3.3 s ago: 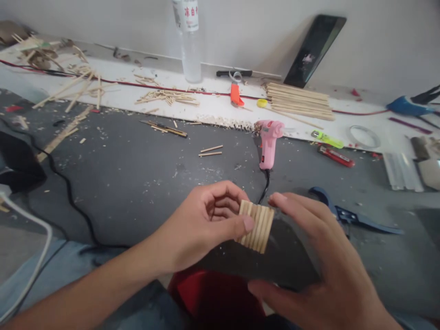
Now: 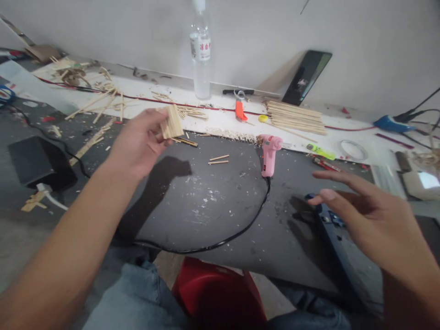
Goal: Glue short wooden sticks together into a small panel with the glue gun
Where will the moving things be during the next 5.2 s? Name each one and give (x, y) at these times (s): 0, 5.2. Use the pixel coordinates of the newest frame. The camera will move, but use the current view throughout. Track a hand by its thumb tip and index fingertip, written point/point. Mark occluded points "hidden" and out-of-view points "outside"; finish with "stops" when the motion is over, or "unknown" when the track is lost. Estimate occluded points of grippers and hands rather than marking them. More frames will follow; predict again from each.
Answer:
right hand: (326, 185)/(321, 168) (249, 166)/(267, 162)

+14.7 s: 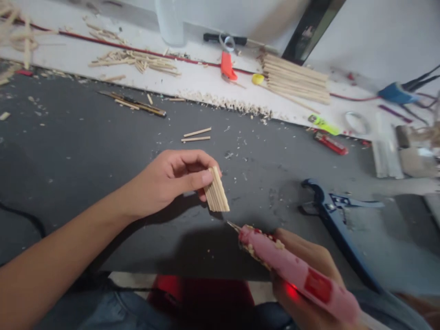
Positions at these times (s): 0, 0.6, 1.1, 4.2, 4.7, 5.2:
small wooden stick panel: (216, 191) (146, 72) (208, 134) (158, 92) (140, 71) (139, 68)
pink hot glue gun: (296, 272) (280, 209) (275, 204) hidden (287, 129) (287, 122)
left hand: (221, 176)/(221, 182) (134, 22)/(144, 46) (209, 107)/(204, 118) (157, 80)/(153, 82) (143, 58)/(135, 55) (140, 49)/(129, 47)
right hand: (273, 268)/(285, 284) (263, 214)/(264, 223) (262, 211)/(264, 221) unknown

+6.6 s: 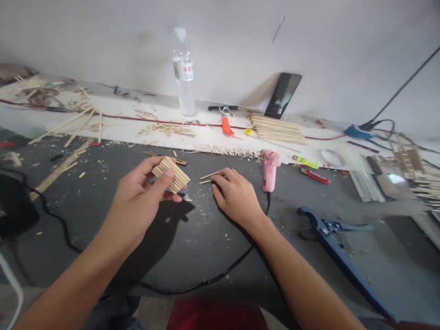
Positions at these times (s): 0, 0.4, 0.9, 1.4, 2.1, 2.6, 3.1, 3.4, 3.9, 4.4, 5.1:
small wooden stick panel: (172, 175) (187, 203) (192, 205) (189, 207) (189, 208) (189, 208) (185, 205) (183, 212) (181, 217) (184, 216) (178, 217)
short wooden stick: (208, 182) (219, 195) (216, 200) (204, 205) (199, 208) (198, 207) (194, 204) (192, 209) (189, 215) (191, 214) (187, 214)
left hand: (180, 170)/(177, 162) (191, 201)/(191, 189) (193, 207)/(194, 202) (190, 209)/(192, 206) (190, 209)/(193, 207) (189, 210)/(194, 208) (190, 209)/(192, 203) (190, 213)/(192, 206) (178, 217)/(180, 205) (183, 232)/(193, 228) (185, 230)/(192, 228)
right hand: (216, 185)/(212, 184) (228, 194)/(230, 199) (222, 207)/(222, 206) (212, 208)/(206, 212) (207, 210)/(202, 214) (206, 209)/(201, 213) (205, 211)/(201, 198) (205, 226)/(192, 188) (205, 227)/(193, 200) (202, 223)/(194, 207) (194, 220)/(192, 205)

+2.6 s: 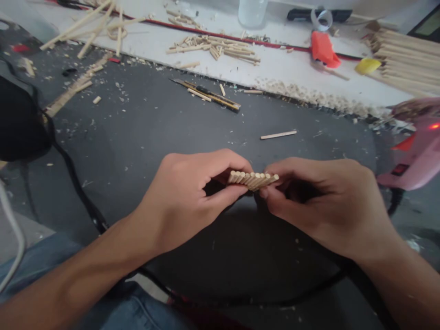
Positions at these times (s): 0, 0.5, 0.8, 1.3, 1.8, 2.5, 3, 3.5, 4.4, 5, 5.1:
small wooden stick panel: (250, 181) (244, 174) (243, 185) (232, 191) (234, 190) (227, 190) (229, 188) (238, 191) hidden hidden hidden
pink hot glue gun: (418, 147) (418, 147) (418, 147) (418, 147) (418, 147) (418, 147) (418, 147) (418, 147) (413, 129) outside outside
short wooden stick: (266, 182) (260, 174) (261, 185) (246, 191) (245, 190) (241, 189) (242, 186) (249, 191) (270, 214) stops
left hand: (240, 181)/(249, 181) (245, 180)/(248, 172) (247, 188)/(251, 178) (223, 188)/(227, 170) (228, 214)/(243, 211) (232, 212)/(240, 210) (229, 209)/(240, 210) (243, 217)/(244, 219) unknown
right hand: (271, 187)/(261, 192) (270, 190)/(268, 167) (263, 214)/(261, 143) (257, 212)/(248, 166) (254, 205)/(247, 178) (251, 201)/(244, 175) (248, 197)/(240, 173) (257, 201)/(245, 167) (389, 132)/(417, 134) (436, 133)/(409, 159) (439, 132)/(412, 160)

